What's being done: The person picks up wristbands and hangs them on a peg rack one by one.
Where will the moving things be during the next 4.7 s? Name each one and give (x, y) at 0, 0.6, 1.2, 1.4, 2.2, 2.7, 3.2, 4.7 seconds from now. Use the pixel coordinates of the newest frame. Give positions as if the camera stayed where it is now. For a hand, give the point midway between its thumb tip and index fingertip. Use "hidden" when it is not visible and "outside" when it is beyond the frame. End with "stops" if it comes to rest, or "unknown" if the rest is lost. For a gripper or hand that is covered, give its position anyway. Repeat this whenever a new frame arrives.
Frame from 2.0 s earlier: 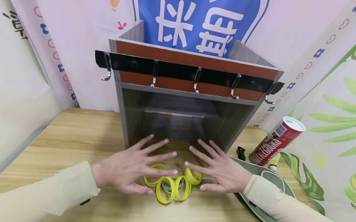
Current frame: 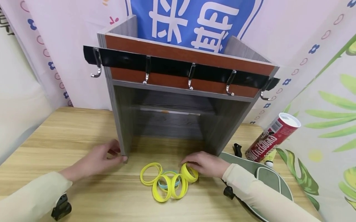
yellow wristband: (189, 172) (191, 171) (191, 168) (192, 167) (182, 160) (157, 154) (136, 133) (96, 92)
left hand: (121, 154) (125, 147) (125, 147) (124, 148) (124, 148) (124, 148) (125, 149) (125, 151)
right hand: (178, 165) (181, 163) (183, 158) (183, 158) (178, 152) (159, 147) (143, 128) (108, 99)

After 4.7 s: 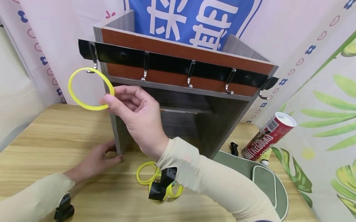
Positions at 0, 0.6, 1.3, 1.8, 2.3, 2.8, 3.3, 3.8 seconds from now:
yellow wristband: (158, 187) (158, 187) (158, 187) (158, 187) (159, 188) (158, 187) (150, 174) (144, 147)
right hand: (105, 96) (112, 101) (135, 138) (150, 168) (154, 178) (155, 175) (152, 163) (151, 140)

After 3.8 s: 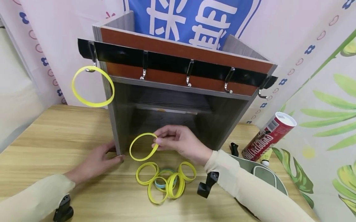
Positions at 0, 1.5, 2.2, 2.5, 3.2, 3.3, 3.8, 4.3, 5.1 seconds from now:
yellow wristband: (144, 147) (140, 92) stops
yellow wristband: (176, 185) (176, 185) (176, 185) (176, 185) (176, 185) (176, 185) (175, 184) (176, 183) (175, 166)
right hand: (151, 140) (152, 100) (150, 104) (152, 110) (164, 150) (166, 156) (170, 174) (171, 173) (175, 157)

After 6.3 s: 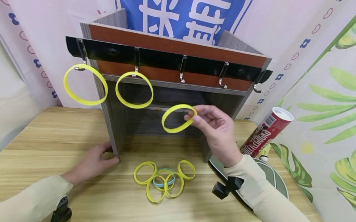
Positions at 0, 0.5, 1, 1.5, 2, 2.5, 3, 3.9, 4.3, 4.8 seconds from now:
yellow wristband: (179, 118) (186, 99) (184, 91) (182, 93) (177, 95) stops
yellow wristband: (145, 173) (145, 173) (145, 173) (145, 173) (145, 173) (145, 173) (145, 173) (145, 172) (146, 169) (152, 157)
right hand: (188, 115) (198, 98) (196, 95) (190, 100) (183, 107) (163, 131) (153, 156) (147, 165) (148, 161) (155, 149)

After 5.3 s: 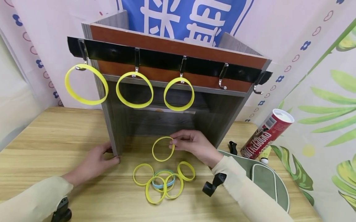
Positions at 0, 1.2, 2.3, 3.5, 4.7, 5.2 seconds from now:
yellow wristband: (164, 149) (203, 111) (215, 99) stops
right hand: (167, 141) (214, 103) (224, 101) (177, 132) (150, 180) (149, 178)

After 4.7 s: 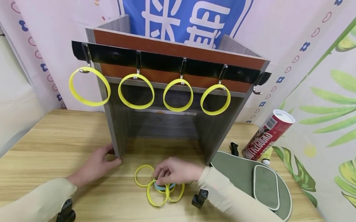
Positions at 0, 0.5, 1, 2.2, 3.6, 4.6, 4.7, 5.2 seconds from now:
yellow wristband: (158, 192) (157, 191) (156, 190) (198, 143) (259, 102) (251, 104) stops
right hand: (151, 181) (150, 178) (151, 177) (199, 131) (268, 94) (242, 112) (238, 116) (205, 137)

